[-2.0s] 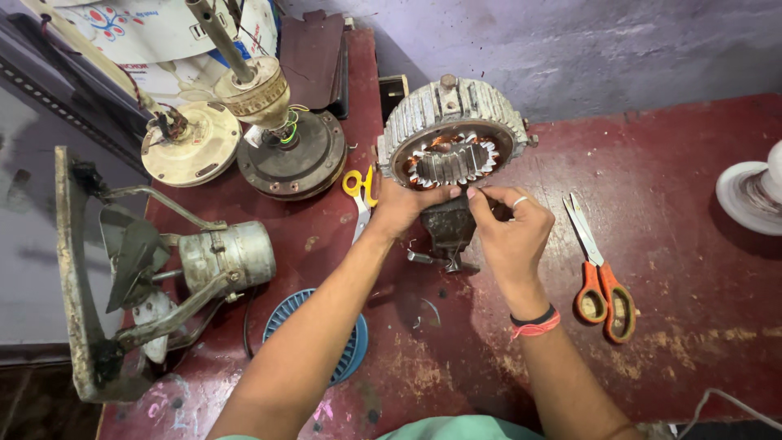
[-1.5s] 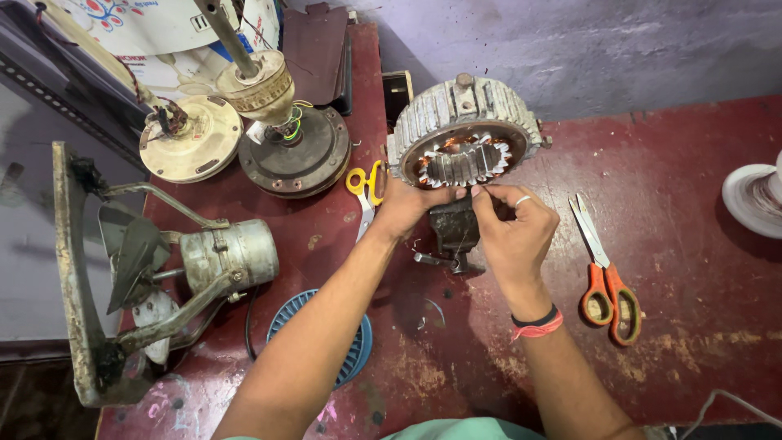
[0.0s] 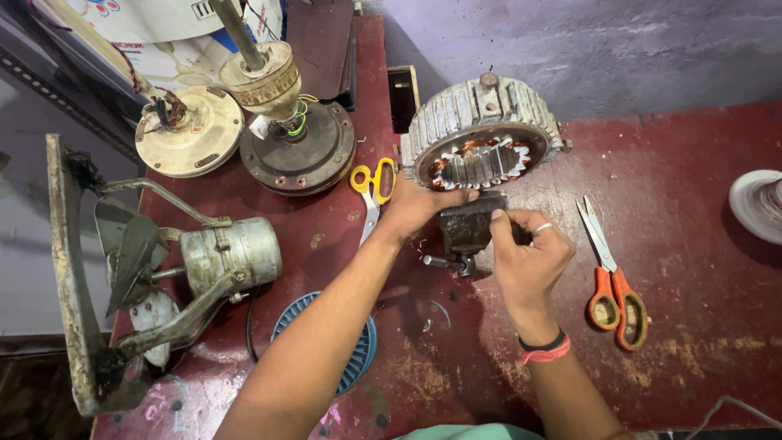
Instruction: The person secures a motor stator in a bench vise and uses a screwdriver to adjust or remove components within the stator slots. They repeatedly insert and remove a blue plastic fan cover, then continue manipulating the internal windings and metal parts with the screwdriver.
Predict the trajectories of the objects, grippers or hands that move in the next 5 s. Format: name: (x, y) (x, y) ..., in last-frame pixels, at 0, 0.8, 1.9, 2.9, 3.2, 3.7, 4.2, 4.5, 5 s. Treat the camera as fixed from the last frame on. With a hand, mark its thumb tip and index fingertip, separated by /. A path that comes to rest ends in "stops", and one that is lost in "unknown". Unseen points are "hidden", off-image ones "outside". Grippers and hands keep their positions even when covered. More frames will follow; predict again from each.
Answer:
thin copper winding wire: (494, 205) (477, 187) (466, 201) (484, 192) (488, 195) (478, 197) (468, 256) (438, 308) (477, 219)
left hand: (474, 196)/(466, 156) (473, 201)/(467, 165) (455, 207)/(448, 175) (458, 206)/(447, 165) (459, 197)/(441, 151) (458, 198)/(446, 153) (462, 189)/(436, 143) (462, 195)/(440, 147) (461, 193)/(447, 148)
right hand: (503, 213)/(505, 218) (480, 186)/(488, 139) (473, 203)/(475, 163) (492, 201)/(487, 175) (522, 220)/(505, 198) (505, 203)/(487, 189) (474, 311)/(459, 298) (434, 439)/(415, 439) (514, 234)/(480, 212)

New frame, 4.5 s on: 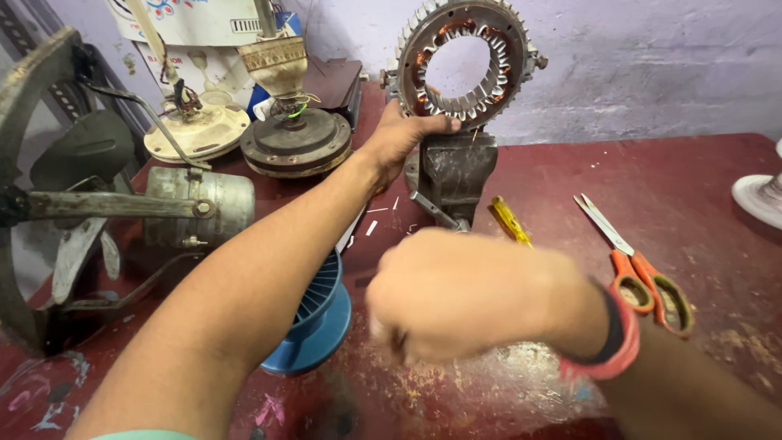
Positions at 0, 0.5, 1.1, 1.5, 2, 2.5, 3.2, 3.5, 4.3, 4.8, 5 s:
thin copper winding wire: (428, 220) (469, 150) (433, 192) (445, 168) (460, 138) (473, 178) (477, 166) (478, 169) (479, 112) stops
left hand: (454, 124)/(433, 100) (452, 125)/(439, 98) (453, 124)/(430, 101) (454, 125)/(432, 98) (374, 86)/(364, 68) (449, 155)/(473, 134) (454, 146)/(473, 131) (465, 149)/(475, 132) (479, 122)/(459, 99) (481, 127)/(478, 89) (482, 126)/(474, 81)
right hand: (415, 350)/(388, 361) (507, 138)/(471, 115) (421, 310)/(433, 299) (442, 368)/(394, 364) (493, 156)/(469, 136) (493, 174)/(476, 167) (493, 161)/(486, 153) (483, 169)/(485, 161) (488, 103)/(480, 95) (490, 115)/(485, 109) (491, 114)/(482, 110)

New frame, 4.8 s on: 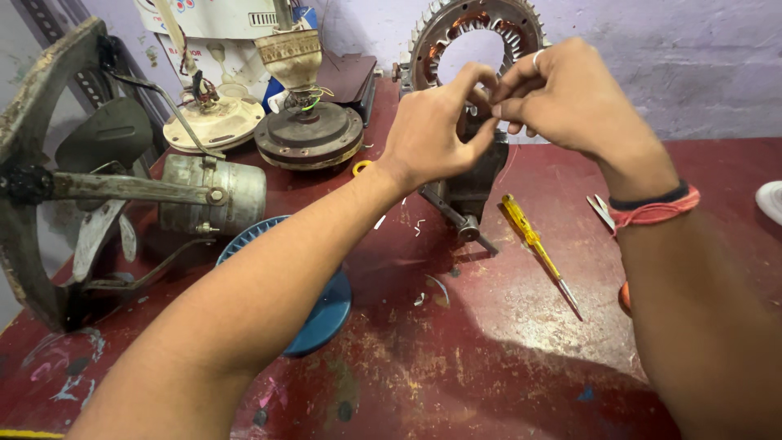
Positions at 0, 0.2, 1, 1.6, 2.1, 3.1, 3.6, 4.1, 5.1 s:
thin copper winding wire: (495, 112) (491, 109) (485, 97) (473, 85) (470, 87) (473, 116) (491, 100) (482, 103) (478, 105)
left hand: (494, 121)/(492, 82) (495, 121)/(488, 74) (450, 95)/(447, 87) (385, 42)/(440, 60) (410, 32)/(456, 49) (407, 35)/(451, 58) (402, 35)/(453, 53) (399, 29)/(457, 52) (395, 38)/(450, 48)
right hand: (503, 109)/(498, 104) (505, 109)/(495, 105) (507, 92)/(501, 85) (487, 86)/(482, 75) (480, 87)/(472, 71) (489, 119)/(474, 105) (502, 93)/(512, 101) (492, 98)/(507, 101) (490, 104)/(511, 108)

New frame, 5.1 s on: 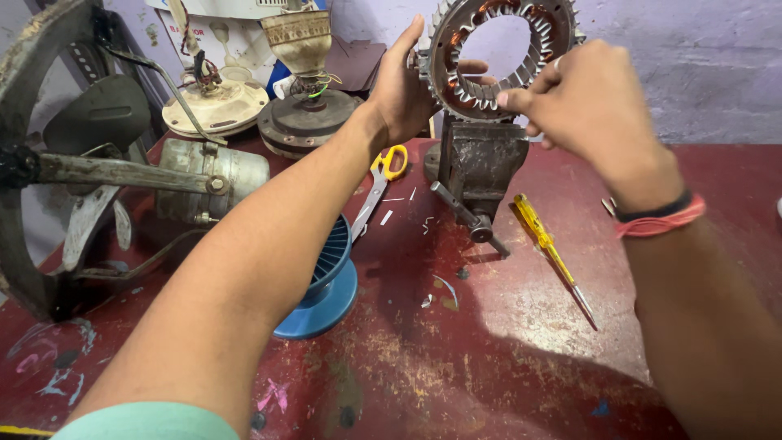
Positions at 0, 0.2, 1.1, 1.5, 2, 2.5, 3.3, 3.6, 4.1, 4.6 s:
thin copper winding wire: (496, 98) (506, 108) (502, 111) (523, 93) (510, 93) (497, 92) stops
left hand: (411, 22)/(469, 36) (395, 22)/(421, 36) (475, 116)/(474, 108) (482, 121)/(481, 112) (489, 118)/(481, 112) (483, 115)/(480, 109) (481, 120)/(478, 111) (481, 121)/(478, 111) (483, 121)/(480, 112) (503, 124)/(477, 114)
right hand: (510, 97)/(531, 102) (516, 110)/(520, 87) (517, 115)/(514, 102) (559, 75)/(554, 72) (585, 20)/(545, 25) (581, 11)/(510, 75) (577, 16)/(498, 67) (549, 32)/(494, 74) (543, 33)/(502, 66) (570, 16)/(499, 69)

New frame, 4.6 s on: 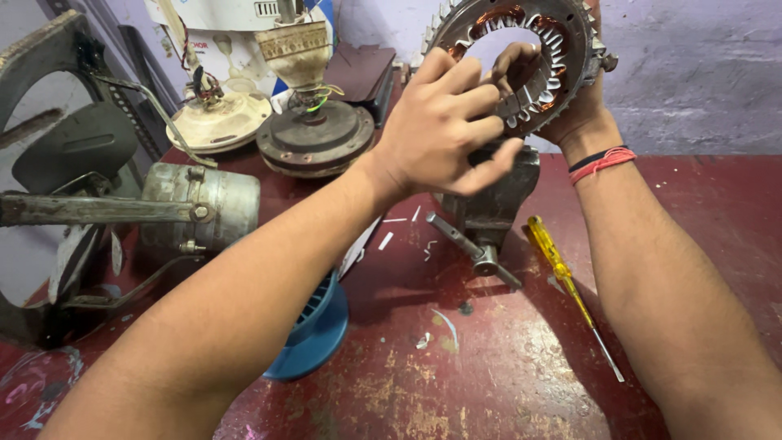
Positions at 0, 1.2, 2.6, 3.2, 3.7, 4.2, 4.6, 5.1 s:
thin copper winding wire: (510, 103) (524, 101) (504, 183) (493, 188) (482, 196) stops
left hand: (513, 149)/(484, 136) (514, 133)/(493, 141) (401, 78)/(427, 46) (410, 102)/(466, 83) (486, 138)/(482, 95) (488, 131)/(475, 80) (487, 132)/(477, 80) (446, 135)/(475, 87)
right hand: (598, 15)/(515, 76) (614, 10)/(517, 79) outside/(571, 5) (508, 133)/(529, 54) (505, 138)/(526, 58) (510, 134)/(520, 60) (526, 128)/(527, 61) (533, 147)/(559, 162)

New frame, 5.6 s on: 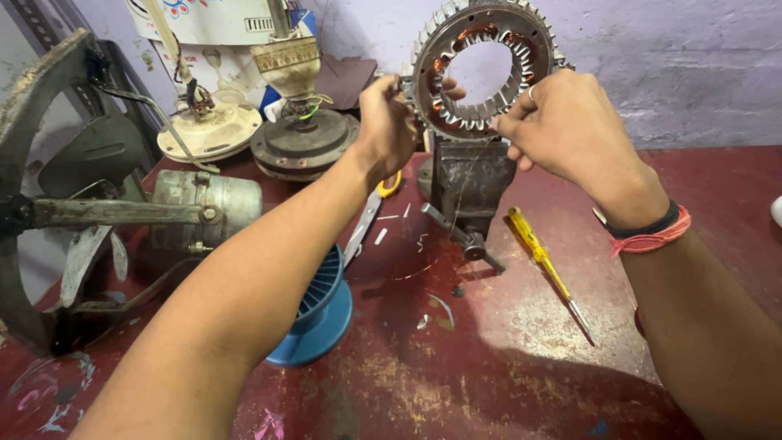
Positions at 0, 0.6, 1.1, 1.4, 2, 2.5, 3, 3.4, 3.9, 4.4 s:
thin copper winding wire: (468, 177) (473, 139) (469, 135) (491, 101) (494, 71) (486, 126) (482, 152) (486, 159) (491, 156) (496, 144)
left hand: (397, 72)/(449, 77) (399, 52)/(454, 61) (397, 69)/(434, 78) (375, 65)/(390, 85) (348, 1)/(363, 13) (534, 100)/(489, 112) (508, 124)/(488, 128) (504, 123)/(488, 131) (511, 114)/(502, 126) (514, 119)/(503, 132)
right hand: (500, 122)/(510, 137) (492, 122)/(503, 133) (480, 124)/(518, 126) outside/(637, 41) (627, 68)/(629, 82) (518, 54)/(523, 71) (466, 99)/(468, 114) (471, 99)/(471, 119) (475, 94)/(473, 120) (517, 48)/(477, 94)

